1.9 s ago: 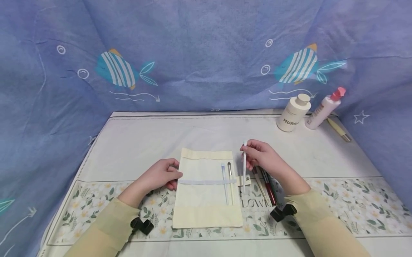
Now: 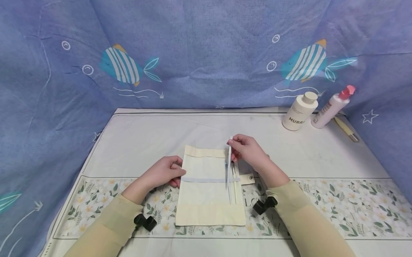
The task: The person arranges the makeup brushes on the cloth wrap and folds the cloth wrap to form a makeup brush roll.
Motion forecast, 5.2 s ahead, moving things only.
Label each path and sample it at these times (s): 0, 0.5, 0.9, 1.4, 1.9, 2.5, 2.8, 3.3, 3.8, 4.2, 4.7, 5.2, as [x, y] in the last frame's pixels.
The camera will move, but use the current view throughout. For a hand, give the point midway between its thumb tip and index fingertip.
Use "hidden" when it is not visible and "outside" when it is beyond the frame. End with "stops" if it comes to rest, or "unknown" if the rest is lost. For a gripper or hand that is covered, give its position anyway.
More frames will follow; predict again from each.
slim white makeup brush with lavender bristles: [229, 163] [225, 162] [224, 161] [224, 158] [225, 159] [225, 160] [223, 164] [222, 167] [222, 170] [222, 171] [221, 174] [221, 177]
right hand: [228, 144] [224, 144] [225, 142] [228, 138] [229, 138] [227, 142] [225, 146] [223, 149] [223, 148] [222, 150] [221, 154] [221, 156]

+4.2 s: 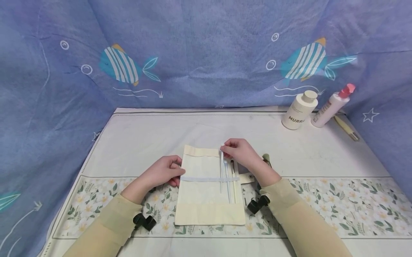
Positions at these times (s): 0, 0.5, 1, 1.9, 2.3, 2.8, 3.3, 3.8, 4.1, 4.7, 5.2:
slim white makeup brush with lavender bristles: [221, 171] [221, 173] [221, 176] [221, 179] stops
right hand: [221, 150] [220, 154] [221, 156] [220, 158] [220, 159] stops

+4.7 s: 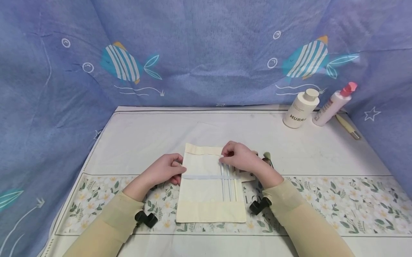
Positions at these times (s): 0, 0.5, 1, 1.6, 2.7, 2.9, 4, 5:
right hand: [222, 160] [221, 160] [221, 161] [220, 159] [241, 149] [250, 148] [268, 151] [274, 167]

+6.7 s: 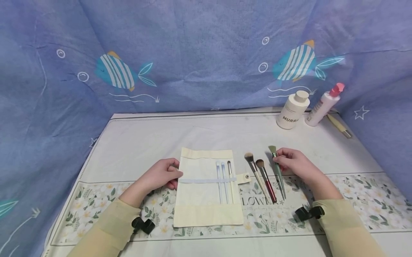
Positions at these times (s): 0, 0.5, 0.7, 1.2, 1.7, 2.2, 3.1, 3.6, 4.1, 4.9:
green makeup brush: [279, 173] [275, 172] [275, 171] [273, 168] [269, 165] [264, 161] [254, 159] [250, 158] [247, 158] [241, 158]
right hand: [276, 160] [273, 159] [274, 158] [273, 153] [269, 149] [265, 144] [256, 142] [253, 143] [251, 142] [244, 141]

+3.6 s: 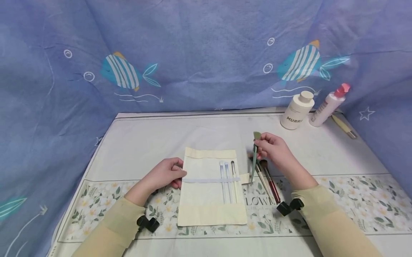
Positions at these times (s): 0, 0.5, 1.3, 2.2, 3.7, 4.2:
green makeup brush: [254, 158] [251, 158] [245, 158] [238, 158] [224, 155] [222, 156]
right hand: [257, 143] [255, 142] [248, 141] [240, 141] [229, 139] [226, 141]

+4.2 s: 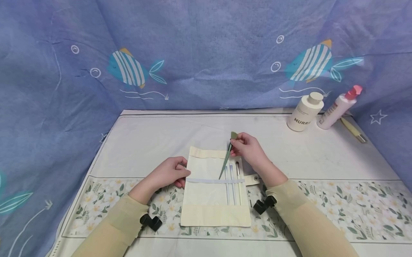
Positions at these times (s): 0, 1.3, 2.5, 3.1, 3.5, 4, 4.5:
green makeup brush: [227, 156] [222, 163] [219, 169] [218, 172] [218, 174] [217, 175] [218, 177]
right hand: [231, 141] [225, 149] [221, 154] [221, 157] [220, 159] [223, 161] [220, 163]

